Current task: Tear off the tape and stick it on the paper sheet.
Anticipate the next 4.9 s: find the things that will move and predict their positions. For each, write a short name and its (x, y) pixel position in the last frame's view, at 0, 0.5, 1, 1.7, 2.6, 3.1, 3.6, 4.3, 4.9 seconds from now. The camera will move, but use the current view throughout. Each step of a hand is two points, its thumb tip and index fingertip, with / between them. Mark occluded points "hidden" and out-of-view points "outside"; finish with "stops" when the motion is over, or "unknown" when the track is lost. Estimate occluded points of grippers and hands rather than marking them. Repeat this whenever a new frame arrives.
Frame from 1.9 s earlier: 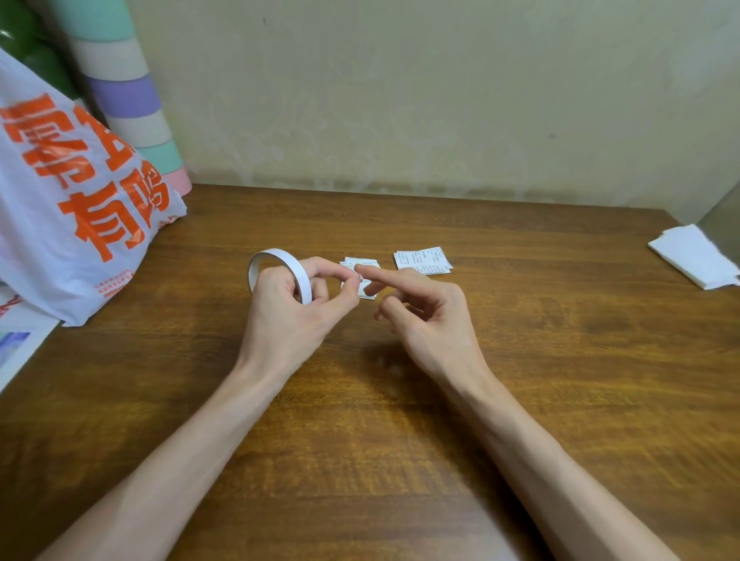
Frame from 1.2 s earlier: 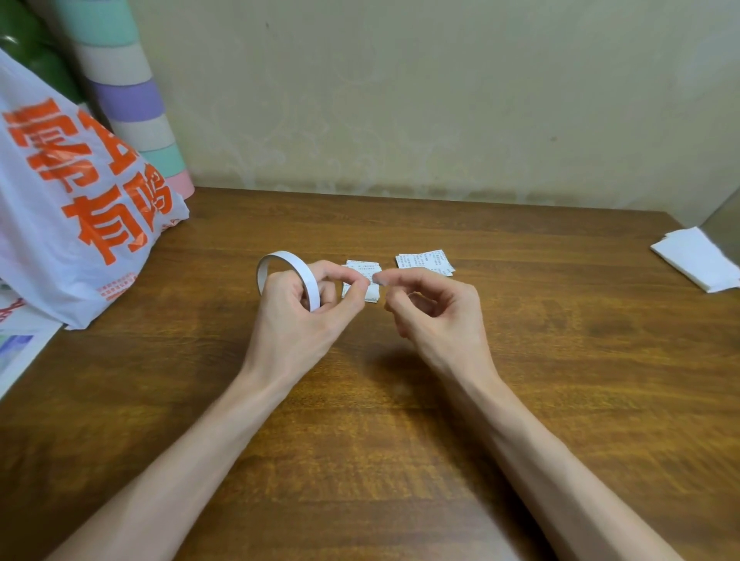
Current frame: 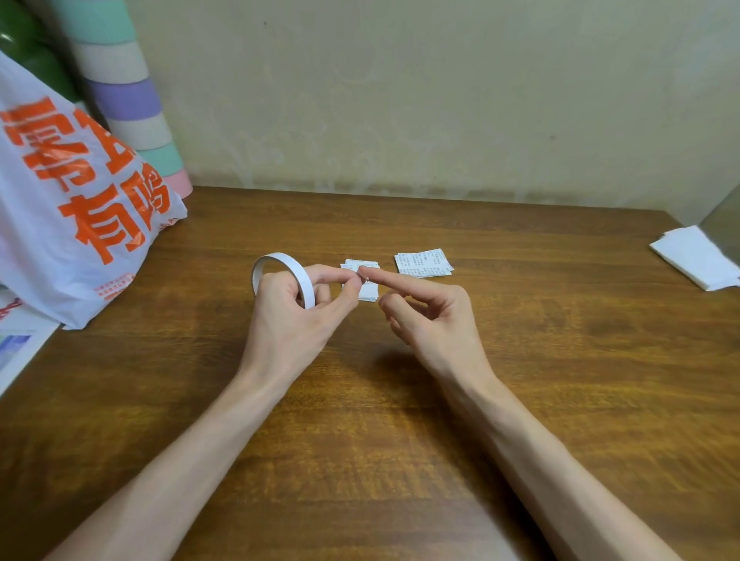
small piece of tape: (362, 275) (356, 273) (357, 273) (357, 272) (355, 278) (372, 287) (368, 278) (360, 274) (357, 273)
right hand: (390, 301)/(365, 268) (379, 308)/(354, 264) (379, 308)/(354, 265) (380, 307)/(355, 265) (380, 304)/(355, 272) (378, 287)/(369, 286) (387, 292)/(373, 280) (383, 301)/(363, 270) (382, 305)/(360, 268)

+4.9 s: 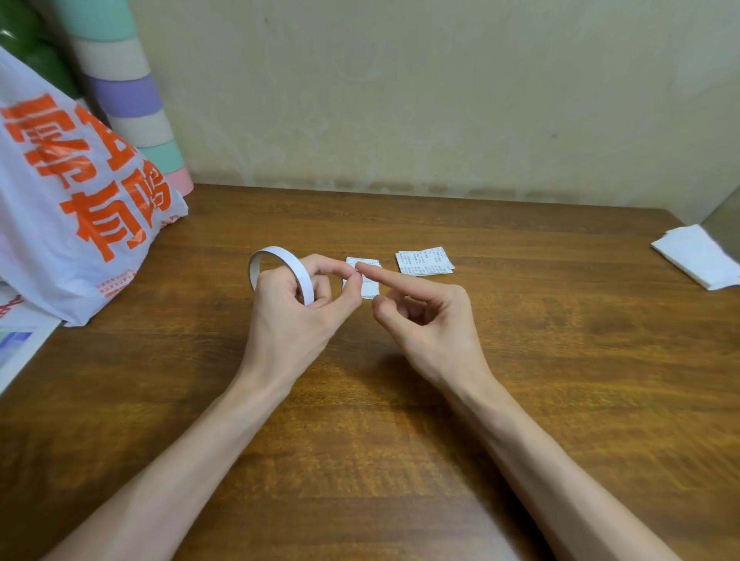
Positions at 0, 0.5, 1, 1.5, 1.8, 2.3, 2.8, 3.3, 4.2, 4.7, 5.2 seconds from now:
small piece of tape: (358, 271) (364, 271) (385, 271) (372, 267) (364, 266) stops
left hand: (357, 275)/(354, 284) (366, 272)/(357, 282) (370, 274)/(359, 282) (367, 273)/(364, 277) (366, 269)/(364, 277) (362, 268)/(365, 272) (362, 268)/(365, 272) (362, 268)/(363, 273) (359, 270)/(363, 274) (360, 269)/(362, 275) (360, 271)/(358, 280)
right hand: (383, 302)/(361, 266) (387, 290)/(363, 265) (393, 279)/(383, 272) (395, 294)/(373, 262) (386, 303)/(362, 262) stops

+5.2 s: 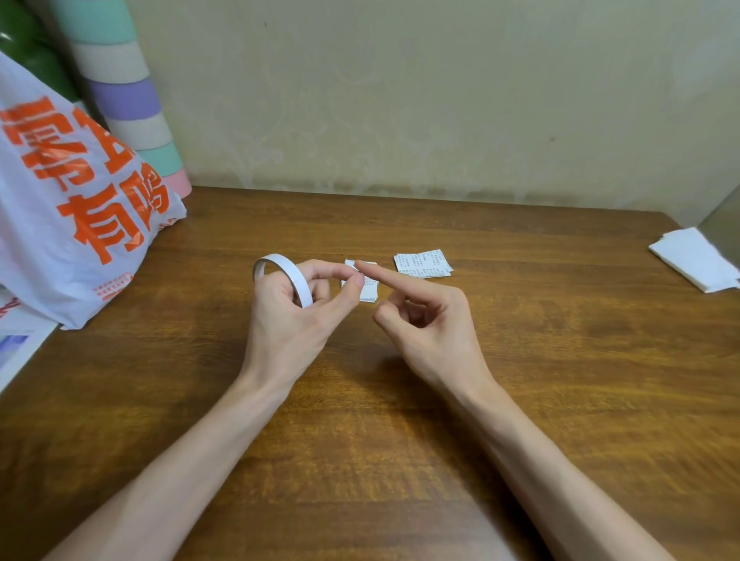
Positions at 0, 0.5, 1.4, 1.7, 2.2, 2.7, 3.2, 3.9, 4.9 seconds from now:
small piece of tape: (358, 271) (356, 271) (376, 273) (377, 275) (365, 270) (361, 271) (360, 271) (355, 274) (378, 280)
right hand: (385, 308)/(357, 263) (384, 308)/(357, 265) (391, 286)/(377, 275) (386, 280)/(377, 274) (385, 295)/(365, 268) (386, 296)/(363, 266) (385, 299)/(362, 264) (382, 303)/(357, 268) (389, 286)/(376, 280)

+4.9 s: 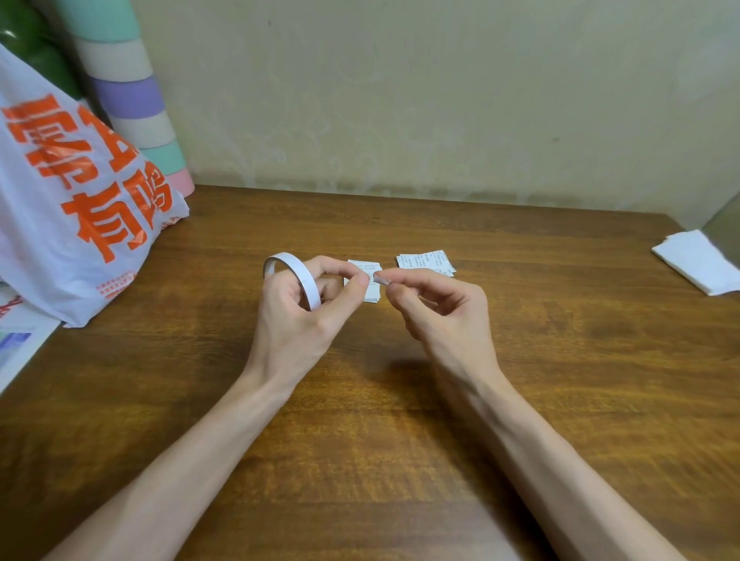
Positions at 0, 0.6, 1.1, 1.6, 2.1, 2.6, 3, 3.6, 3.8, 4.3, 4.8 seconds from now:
small piece of tape: (382, 280) (375, 271) (362, 273) (362, 271) (358, 274) (366, 277) (381, 284) (378, 280) (380, 278) (380, 276) (373, 271)
right hand: (392, 287)/(379, 281) (393, 292)/(377, 269) (386, 302)/(364, 267) (387, 304)/(365, 267) (380, 309)/(356, 267) (375, 288)/(368, 275) (392, 290)/(380, 285) (388, 286)/(378, 280) (391, 286)/(380, 280) (392, 282)/(381, 283) (421, 262)/(373, 265)

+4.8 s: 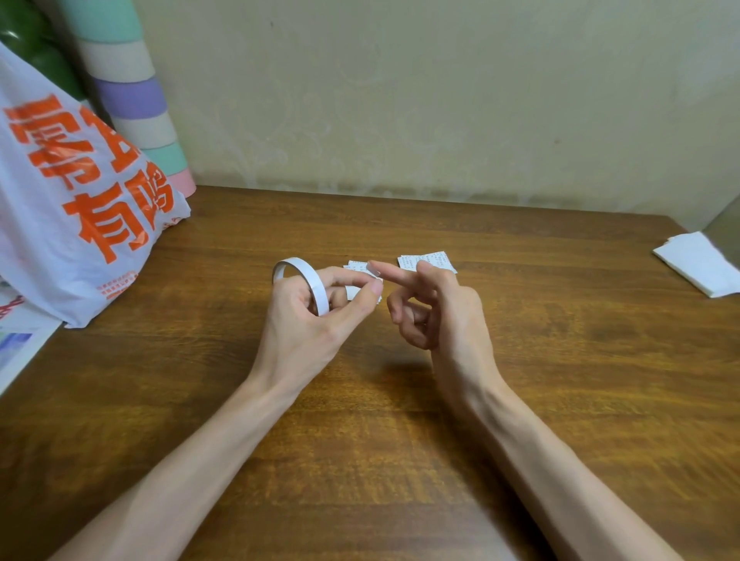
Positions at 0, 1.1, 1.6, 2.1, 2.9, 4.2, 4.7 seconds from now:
small piece of tape: (375, 272) (369, 273) (365, 274) stops
left hand: (375, 281)/(375, 293) (367, 278)/(363, 287) (366, 278)/(361, 290) (366, 277)/(362, 286) (362, 282)/(356, 292) stops

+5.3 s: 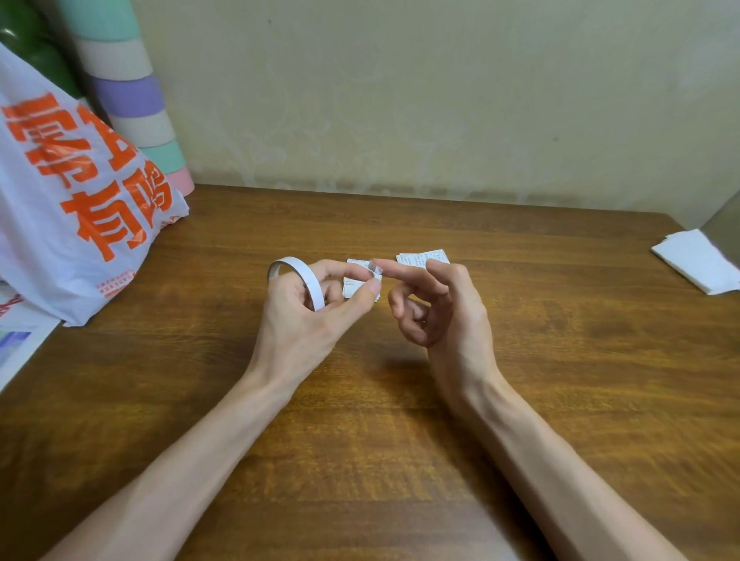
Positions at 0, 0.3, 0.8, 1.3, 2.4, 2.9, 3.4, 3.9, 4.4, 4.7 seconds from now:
small piece of tape: (376, 270) (368, 272) (359, 274) (363, 273) (362, 282) (381, 285) (388, 257) (448, 274) (389, 285) (378, 289)
left hand: (372, 280)/(367, 285) (368, 276)/(368, 277) (357, 274)/(357, 281) (362, 275)/(360, 278) (358, 283)/(356, 290) (356, 288)/(355, 294) (371, 286)/(373, 292) (368, 289)/(380, 290) (371, 288)/(375, 290) (366, 278)/(362, 281)
right hand: (432, 262)/(376, 266) (410, 273)/(368, 266) (394, 284)/(380, 312) (397, 280)/(380, 313) (403, 269)/(366, 292) (425, 263)/(381, 287) (382, 293)/(388, 257) (458, 287)/(444, 271) (398, 298)/(391, 288) (390, 295)/(379, 293)

